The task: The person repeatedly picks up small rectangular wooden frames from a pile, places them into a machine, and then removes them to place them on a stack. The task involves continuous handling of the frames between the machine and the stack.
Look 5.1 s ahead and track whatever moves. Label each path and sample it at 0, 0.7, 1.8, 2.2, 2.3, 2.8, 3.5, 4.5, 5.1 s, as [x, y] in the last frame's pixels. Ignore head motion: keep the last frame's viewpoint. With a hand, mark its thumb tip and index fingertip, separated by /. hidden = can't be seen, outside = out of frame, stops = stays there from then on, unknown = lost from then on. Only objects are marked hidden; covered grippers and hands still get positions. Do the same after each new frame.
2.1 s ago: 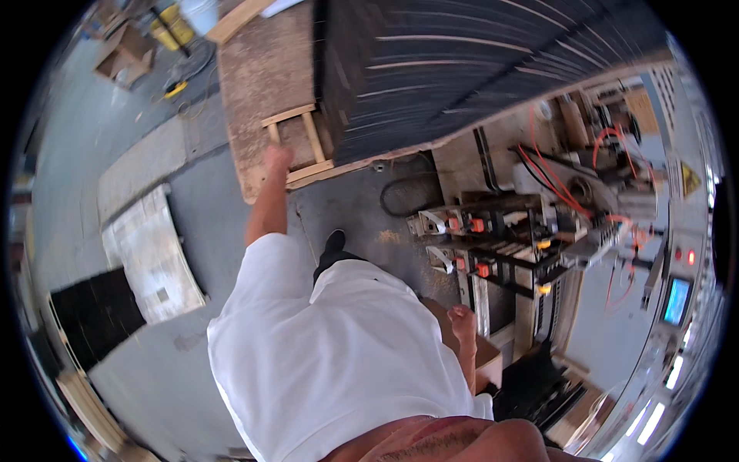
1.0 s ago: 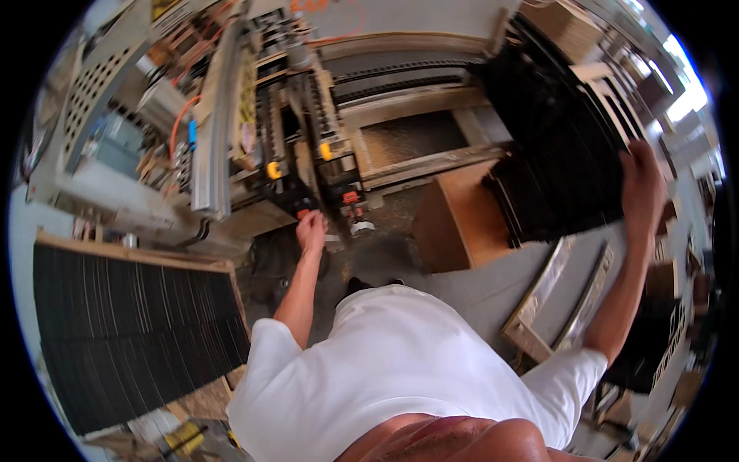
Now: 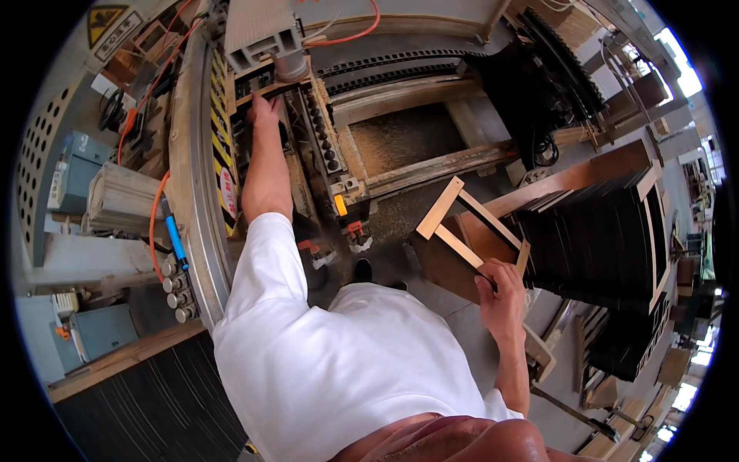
small rectangular wooden frame: [267, 84] [280, 172] [308, 306] [302, 316] [304, 318] [315, 306] [320, 314] [325, 395] [292, 436]
small rectangular wooden frame: [476, 232] [306, 147] [278, 112] [264, 79] [263, 79] [260, 80] [260, 76] hidden hidden
left hand: [256, 91]/[262, 100] [298, 176]/[299, 169] [308, 318]/[307, 307] [309, 331]/[307, 324] [312, 331]/[310, 325] [322, 321]/[321, 316] [327, 325]/[325, 323] [333, 395]/[330, 394] [302, 444]/[299, 442]
right hand: [483, 279]/[485, 272] [334, 163]/[330, 158] [288, 125]/[281, 120] [271, 98]/[265, 95] [271, 91]/[265, 90] [264, 87]/[261, 88] [266, 87]/[259, 86] [254, 86]/[257, 78] [301, 315]/[296, 317]

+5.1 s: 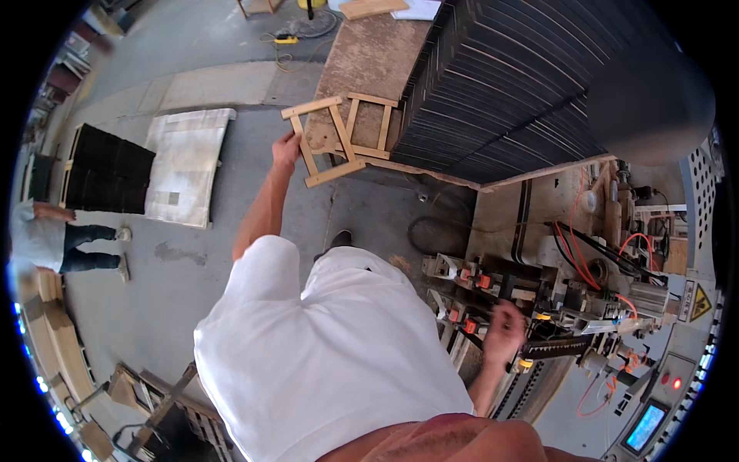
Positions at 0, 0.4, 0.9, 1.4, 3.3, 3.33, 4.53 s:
small rectangular wooden frame: [323, 141] [359, 125] [361, 119] [367, 124] hidden hidden [362, 134]
small rectangular wooden frame: hidden hidden hidden hidden [579, 333] [576, 338] [493, 319]
small rectangular wooden frame: hidden hidden hidden hidden [550, 415] [554, 410] [582, 338]
left hand: [297, 136]/[299, 133] [343, 113]/[341, 112] [354, 160]/[359, 145] [351, 159]/[360, 147] [578, 328]/[573, 324] [572, 334]/[568, 329] [481, 313]/[484, 311]
right hand: [502, 312]/[504, 307] [409, 341]/[410, 341] [402, 319]/[401, 319] [387, 341]/[389, 339] [527, 424]/[533, 424] [533, 417]/[539, 417] [570, 335]/[576, 334]

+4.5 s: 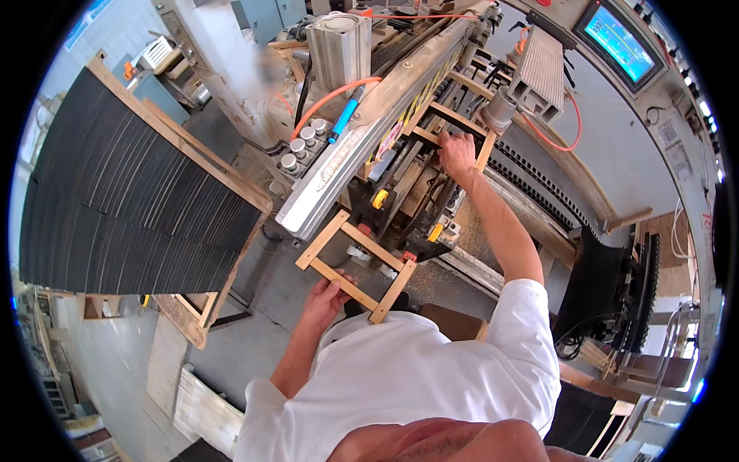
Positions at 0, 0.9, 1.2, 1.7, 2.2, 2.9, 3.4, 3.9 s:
small rectangular wooden frame: [356, 266] [330, 265] [336, 267] [343, 267] [334, 271] [232, 348] [178, 319] [178, 304]
small rectangular wooden frame: [453, 134] [462, 97] [462, 96] [462, 94] [461, 94] [468, 97] hidden hidden
left hand: [335, 281]/[343, 273] [315, 287]/[317, 282] [322, 285]/[325, 281] [329, 284]/[331, 281] [326, 286]/[327, 282] [241, 351]/[240, 347] [182, 318]/[182, 318] [193, 301]/[193, 304]
right hand: [442, 150]/[444, 142] [458, 110]/[456, 107] [460, 107]/[456, 101] [456, 106]/[453, 100] [456, 109]/[452, 99] [461, 97]/[463, 88] [360, 267]/[359, 265] [397, 349]/[399, 349]

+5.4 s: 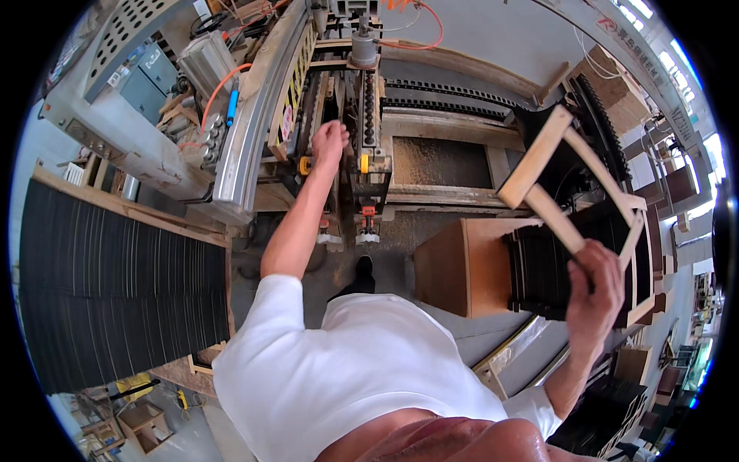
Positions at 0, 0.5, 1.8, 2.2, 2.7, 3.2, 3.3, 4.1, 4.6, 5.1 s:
small rectangular wooden frame: [337, 55] [337, 58] [330, 156] [308, 202] [293, 229] [303, 219] [306, 219] [302, 253] [280, 320] [238, 390]
small rectangular wooden frame: [574, 191] [485, 178] [339, 84] [336, 77] [331, 56] [334, 55] [333, 55] [328, 53] [332, 53] hidden
left hand: [335, 123]/[339, 124] [332, 65]/[337, 75] [324, 185]/[325, 179] [303, 240]/[305, 232] [287, 261]/[291, 256] [300, 249]/[303, 247] [302, 247]/[306, 246] [307, 268]/[307, 267] [291, 334]/[286, 333] [241, 402]/[242, 401]
right hand: [579, 264]/[585, 252] [493, 219]/[495, 207] [350, 100]/[346, 94] [341, 93]/[337, 88] [338, 67]/[334, 66] [330, 67]/[325, 64] [330, 67]/[325, 64] [331, 65]/[328, 59] [338, 65]/[333, 56] [314, 105]/[313, 99]

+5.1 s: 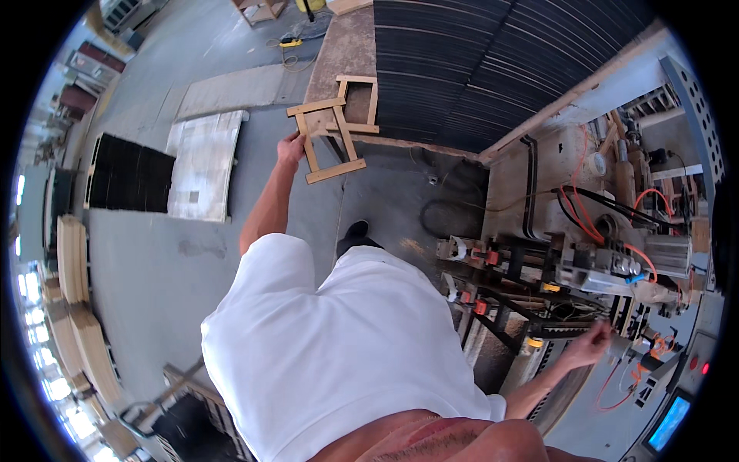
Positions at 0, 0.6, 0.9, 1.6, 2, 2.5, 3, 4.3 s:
small rectangular wooden frame: [326, 140] [360, 103] [356, 97] [360, 113] stops
small rectangular wooden frame: hidden hidden hidden [619, 316] [619, 316] [619, 316] [613, 316] [530, 321]
small rectangular wooden frame: hidden hidden hidden outside outside outside [522, 438] [596, 318]
left hand: [305, 134]/[305, 132] [349, 102]/[343, 98] [350, 103]/[343, 94] [402, 231]/[402, 227] [463, 293]/[466, 291] [597, 313]/[588, 313] [610, 309]/[603, 307] [502, 302]/[507, 300]
right hand: [599, 320]/[602, 319] [402, 312]/[403, 314] [400, 309]/[400, 312] outside outside outside [494, 446]/[500, 448] [580, 320]/[587, 318]

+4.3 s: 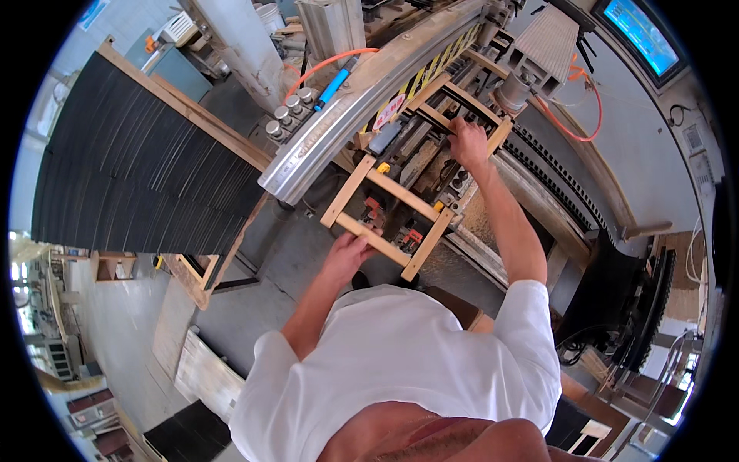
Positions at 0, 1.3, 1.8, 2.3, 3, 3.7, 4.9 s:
small rectangular wooden frame: [388, 217] [356, 238] [367, 236] [348, 254] [294, 261] [193, 272] [193, 267]
small rectangular wooden frame: [460, 117] [478, 75] [476, 72] [456, 74] [478, 72] hidden hidden
left hand: [365, 236]/[372, 227] [346, 252]/[348, 251] [357, 249]/[358, 249] [348, 255]/[351, 255] [294, 280]/[292, 274] [185, 283]/[187, 281] [214, 274]/[212, 270]
right hand: [453, 138]/[454, 128] [472, 83]/[468, 80] [470, 78]/[466, 71] [487, 83]/[482, 74] [470, 85]/[475, 77] [338, 280]/[338, 273] [364, 304]/[371, 296]

